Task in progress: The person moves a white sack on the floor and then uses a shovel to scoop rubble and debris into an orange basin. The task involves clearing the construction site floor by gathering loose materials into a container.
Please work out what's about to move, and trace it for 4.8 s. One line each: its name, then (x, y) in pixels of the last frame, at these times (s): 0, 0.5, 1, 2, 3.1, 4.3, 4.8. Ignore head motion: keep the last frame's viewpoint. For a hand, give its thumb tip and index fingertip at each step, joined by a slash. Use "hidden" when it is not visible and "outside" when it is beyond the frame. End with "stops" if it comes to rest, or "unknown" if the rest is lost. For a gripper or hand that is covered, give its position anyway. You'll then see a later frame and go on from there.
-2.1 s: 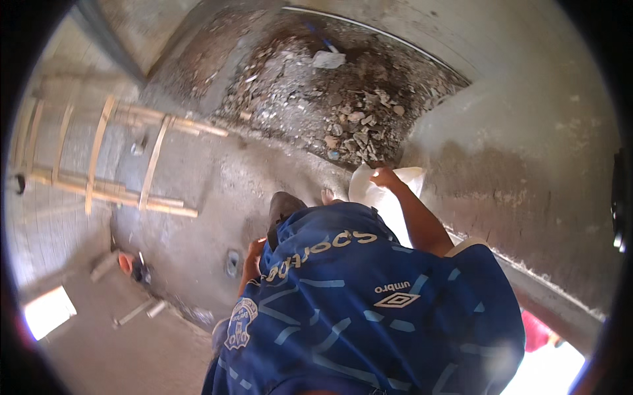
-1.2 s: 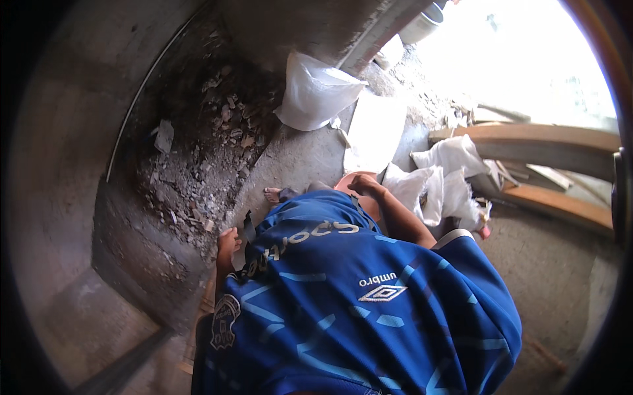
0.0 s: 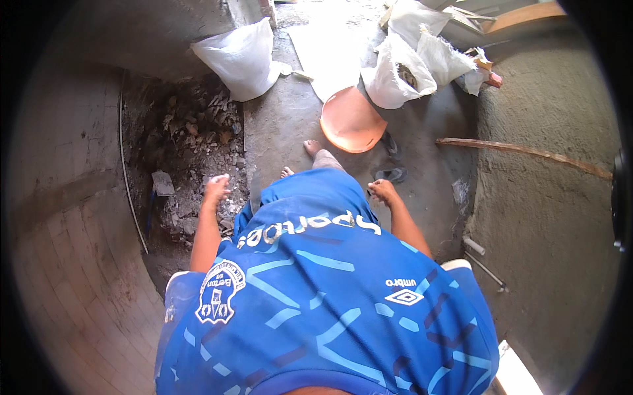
left hand: (227, 177)/(226, 179) (233, 220)/(231, 223) (231, 196)/(230, 196) (256, 219)/(254, 222) (245, 221)/(240, 222) (240, 206)/(240, 213) (282, 182)/(283, 191)
right hand: (368, 185)/(371, 188) (366, 195)/(370, 201) (353, 182)/(357, 186) (366, 157)/(370, 159) (347, 191)/(353, 196) (343, 147)/(349, 150) (377, 130)/(387, 137)

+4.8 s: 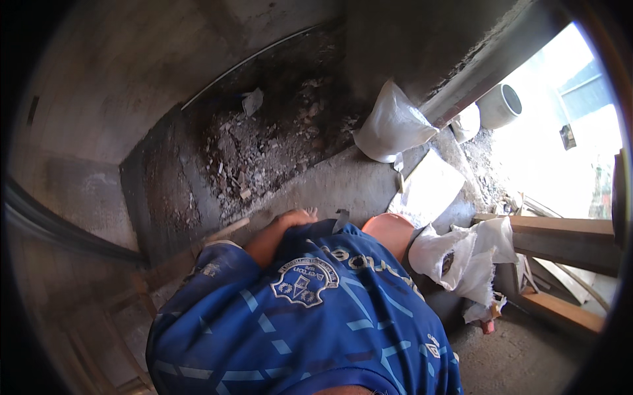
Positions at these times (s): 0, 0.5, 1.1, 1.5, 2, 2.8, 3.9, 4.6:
left hand: (320, 216)/(310, 219) (296, 233)/(290, 218) (303, 195)/(296, 205) (305, 158)/(298, 171) (307, 168)/(298, 169) (359, 147)/(349, 143) (405, 152)/(394, 147) (397, 199)/(378, 180)
right hand: (396, 269)/(395, 279) (414, 235)/(411, 243) (410, 249)/(408, 264) (427, 216)/(420, 226) (414, 227)/(412, 238) (430, 230)/(427, 237) (397, 261)/(390, 262) (428, 235)/(423, 240)

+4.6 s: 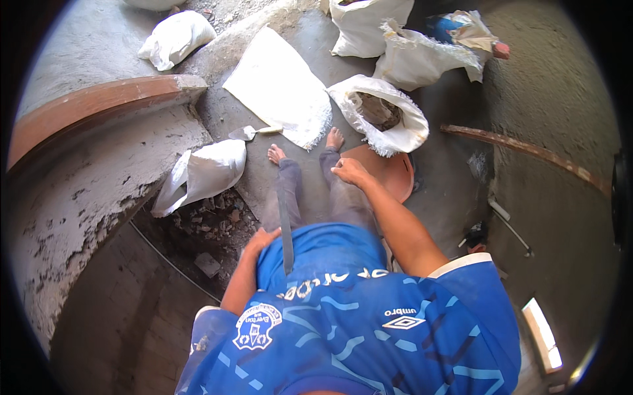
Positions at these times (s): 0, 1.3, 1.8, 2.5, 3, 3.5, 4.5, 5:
partly filled white sack: (206, 173) (206, 173) (206, 173) (206, 173) (202, 175) (208, 183) (223, 187) (225, 189)
empty white woven sack: (279, 87) (288, 78) (319, 101) (298, 170) (264, 135) (262, 139) (265, 145) (279, 148)
left hand: (283, 228)/(265, 231) (281, 204)/(262, 202) (243, 203)/(230, 203) (169, 215)/(164, 224) (156, 211)/(156, 213) (170, 202)/(168, 203) (207, 203)/(209, 212) (208, 221)/(212, 228)
right hand: (334, 170)/(340, 169) (300, 82)/(297, 83) (367, 101)/(361, 77) (248, 168)/(263, 168) (209, 143)/(216, 152) (228, 165)/(232, 168) (239, 181)/(247, 175) (251, 183)/(254, 182)

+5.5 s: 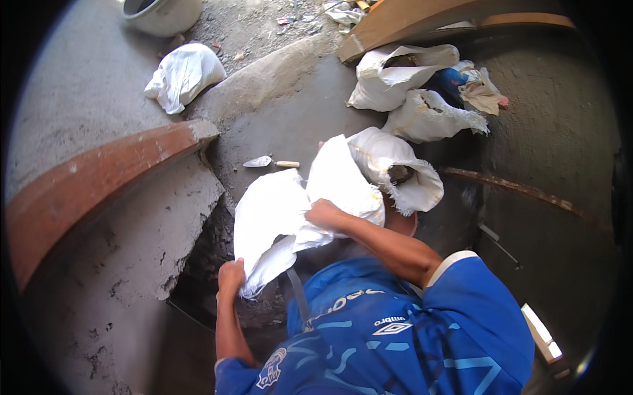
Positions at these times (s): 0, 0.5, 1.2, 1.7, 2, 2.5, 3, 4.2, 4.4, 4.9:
partly filled white sack: (269, 222) (324, 124) (335, 98) stops
empty white woven sack: (341, 186) (378, 154) (389, 161) (385, 194) (349, 349) (279, 352) (272, 354) (283, 346) (287, 341) (305, 361)
left hand: (241, 259)/(238, 269) (305, 107)/(294, 114) (281, 153)/(263, 153) (285, 255)/(272, 249) (316, 337)/(255, 316) (229, 392)/(216, 392) (216, 373)/(212, 369) (265, 368)/(260, 361) (263, 370)/(259, 361) (303, 387)/(303, 374)
right hand: (314, 221)/(315, 218) (374, 156)/(370, 160) (388, 126)/(396, 137) (380, 212)/(378, 198) (327, 364)/(315, 349) (322, 310)/(311, 287) (261, 351)/(245, 339) (269, 328)/(274, 322) (290, 307)/(286, 302) (288, 340)/(269, 328)

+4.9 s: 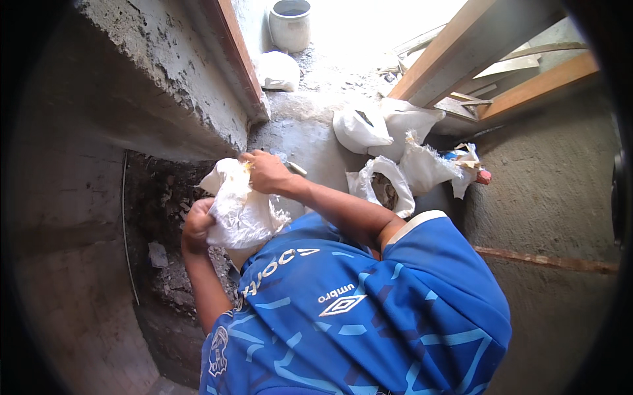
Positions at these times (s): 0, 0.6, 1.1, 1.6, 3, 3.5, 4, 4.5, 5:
empty white woven sack: (240, 209) (234, 172) (257, 184) (252, 193) (249, 172) (246, 177) (246, 175) (248, 155) (241, 147)
left hand: (220, 211)/(233, 203) (213, 212)/(217, 205) (219, 192)/(226, 184) (221, 203)/(218, 185) (234, 166)/(222, 154) (206, 220)/(207, 205) (203, 193)/(217, 178) (212, 184)/(193, 181) (216, 179)/(223, 172)
right hand: (245, 180)/(243, 157) (246, 125)/(230, 136) (296, 145)/(289, 139) (228, 141)/(233, 147) (249, 152)/(242, 151) (252, 101)/(253, 107) (274, 117)/(241, 95) (247, 96)/(238, 102) (243, 111)/(234, 111)

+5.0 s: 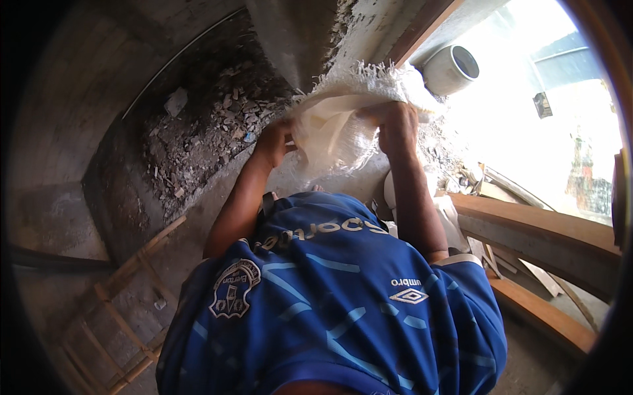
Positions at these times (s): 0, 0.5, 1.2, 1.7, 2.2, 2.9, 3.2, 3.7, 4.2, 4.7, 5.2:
empty white woven sack: (341, 123) (319, 146) (321, 140) (340, 126) (340, 138) (300, 136) (273, 147) (316, 143) (322, 149) (369, 136) (388, 136)
left hand: (294, 118)/(304, 118) (277, 109)/(295, 112) (289, 154)/(270, 128) (282, 118)/(301, 115) (305, 146)/(279, 103) (264, 108)/(279, 113) (261, 135)/(273, 140) (295, 132)/(306, 135) (274, 139)/(280, 145) (282, 138)/(278, 132) (250, 126)/(247, 125)
right hand: (379, 107)/(371, 97) (388, 159)/(392, 138) (336, 100)/(321, 97) (375, 93)/(362, 91) (363, 109)/(358, 112) (312, 133)/(334, 90) (362, 132)/(366, 128) (337, 126)/(335, 125) (368, 159)/(373, 161) (408, 151)/(405, 154) (321, 221)/(322, 227)

